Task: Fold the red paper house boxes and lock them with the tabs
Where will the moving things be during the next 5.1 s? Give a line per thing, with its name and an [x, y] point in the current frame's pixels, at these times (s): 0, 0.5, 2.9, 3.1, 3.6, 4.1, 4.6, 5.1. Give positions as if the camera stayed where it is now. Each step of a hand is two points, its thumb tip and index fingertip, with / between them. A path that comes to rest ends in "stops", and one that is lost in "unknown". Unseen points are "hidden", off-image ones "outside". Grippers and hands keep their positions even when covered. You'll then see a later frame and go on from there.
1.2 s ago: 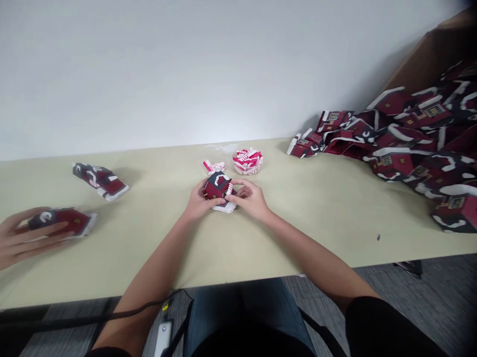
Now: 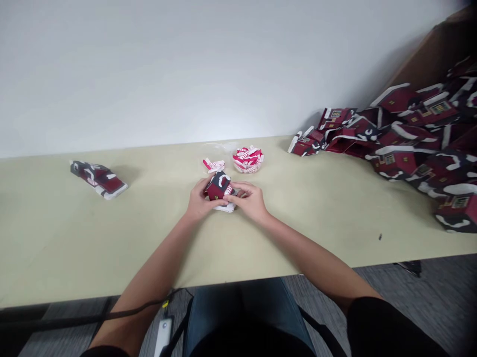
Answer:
red paper house box: [219, 189] [219, 189] [29, 221] hidden hidden hidden hidden hidden
red paper house box: [303, 145] [303, 145] [300, 151] [293, 153] [284, 171] [219, 195] [192, 184] [194, 186]
left hand: [228, 202]/[217, 175] [228, 202]/[217, 175] [184, 190]/[129, 165] [230, 194]/[199, 162] [233, 206]/[214, 176] [226, 202]/[211, 179] [201, 190]/[181, 173] [208, 194]/[186, 171]
right hand: [223, 197]/[226, 186] [221, 200]/[231, 182] [306, 152]/[317, 149] [299, 152]/[306, 147] [292, 169]/[293, 160] [224, 188]/[215, 180] [213, 170]/[209, 171] [215, 168]/[219, 168]

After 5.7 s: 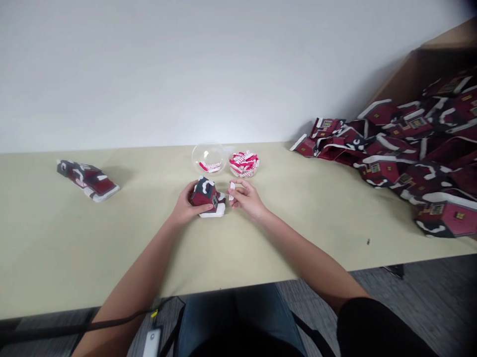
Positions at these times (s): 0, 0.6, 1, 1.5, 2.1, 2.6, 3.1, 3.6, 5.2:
red paper house box: [206, 196] [205, 196] [209, 198] [210, 200] [211, 201] [212, 202] [211, 201] [217, 208] hidden
red and white striped tab: [232, 191] [231, 185] [223, 198] [223, 199] [222, 201] [223, 202] [220, 203] [217, 213] hidden
left hand: [213, 206]/[205, 183] [210, 205]/[207, 185] [217, 213]/[208, 184] [219, 215]/[209, 186] [221, 215]/[209, 183] [221, 215]/[211, 182] [221, 215]/[203, 176] [221, 220]/[213, 180] unknown
right hand: [226, 190]/[231, 184] [227, 193]/[228, 175] [220, 197]/[219, 189] [221, 198]/[220, 193] [222, 196]/[218, 192] [222, 198]/[219, 195] [223, 206]/[222, 185] [222, 219]/[218, 194] [302, 152]/[311, 142]

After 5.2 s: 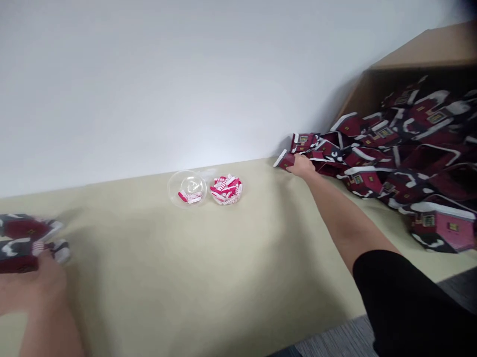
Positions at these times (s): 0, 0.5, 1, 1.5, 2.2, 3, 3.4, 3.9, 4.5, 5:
red paper house box: [286, 161] [280, 166] [278, 181] [211, 270] [200, 232] [198, 234] [190, 241] [161, 239] [150, 236] [169, 242]
red paper house box: [304, 143] [304, 143] [304, 143] [304, 143] [297, 147] [292, 162] [311, 195] stops
red and white striped tab: hidden hidden hidden hidden hidden hidden hidden hidden [192, 199] [199, 222]
right hand: [286, 170]/[293, 159] [278, 174]/[290, 164] [276, 183]/[293, 170] [200, 261]/[209, 232] [289, 141]/[317, 129] [288, 174]/[295, 151] [308, 208]/[309, 190] [218, 212]/[212, 203] [195, 200]/[193, 198] [190, 229]/[198, 227]

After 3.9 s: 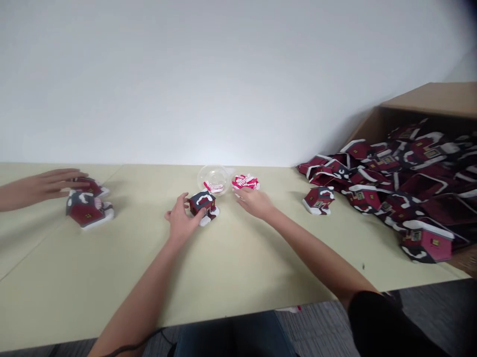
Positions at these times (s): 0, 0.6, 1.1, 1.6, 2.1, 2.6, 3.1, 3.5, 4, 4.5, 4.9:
red paper house box: [203, 206] [196, 203] [209, 209] [212, 210] [213, 207] [213, 207] [214, 206] [215, 206] stops
red and white striped tab: hidden [217, 187] [227, 203] [228, 207] [230, 208] [226, 207] stops
left hand: [204, 208]/[189, 194] [196, 206]/[182, 192] [209, 213]/[196, 195] [214, 217]/[201, 197] [214, 211]/[205, 197] [216, 211]/[208, 197] [217, 212]/[209, 198] [218, 214]/[210, 198] [220, 217]/[210, 200] stops
right hand: [240, 199]/[235, 192] [220, 188]/[217, 187] [221, 206]/[224, 207] [220, 211]/[224, 204] [223, 208]/[224, 205] [220, 213]/[222, 201] [218, 216]/[221, 202] [219, 215]/[222, 202] stops

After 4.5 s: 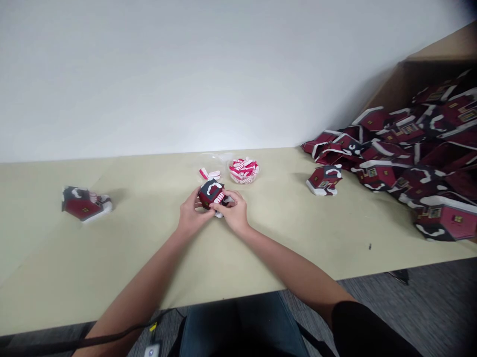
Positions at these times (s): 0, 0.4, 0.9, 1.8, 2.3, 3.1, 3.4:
red paper house box: [212, 195] [212, 195] [213, 195] [211, 192] [207, 187] [209, 188] [210, 190]
left hand: [213, 207]/[205, 186] [214, 207]/[205, 186] [215, 208]/[204, 185] [213, 205]/[202, 183] [214, 203]/[192, 182] stops
right hand: [210, 203]/[219, 191] [211, 204]/[219, 191] [211, 204]/[219, 194] [210, 202]/[217, 189] [214, 206]/[216, 179] [214, 207]/[220, 185] [212, 207]/[219, 188]

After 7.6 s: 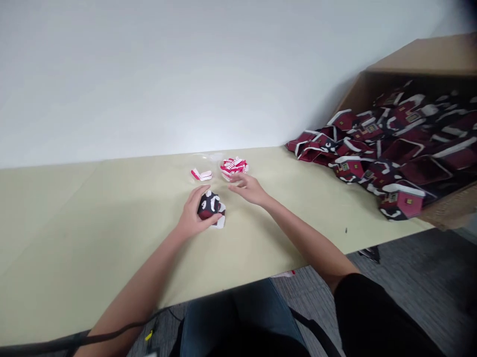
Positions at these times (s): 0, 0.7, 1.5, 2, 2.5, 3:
red paper house box: [212, 208] [191, 198] stops
red and white striped tab: hidden hidden [203, 168] [202, 196] stops
left hand: [220, 214]/[210, 187] [199, 197]/[188, 184] [193, 198]/[185, 185] [187, 197]/[183, 185] [192, 199]/[183, 185] [194, 200]/[183, 185]
right hand: [228, 186]/[228, 178] [197, 177]/[195, 174] [205, 171]/[201, 161] [197, 205]/[199, 190] stops

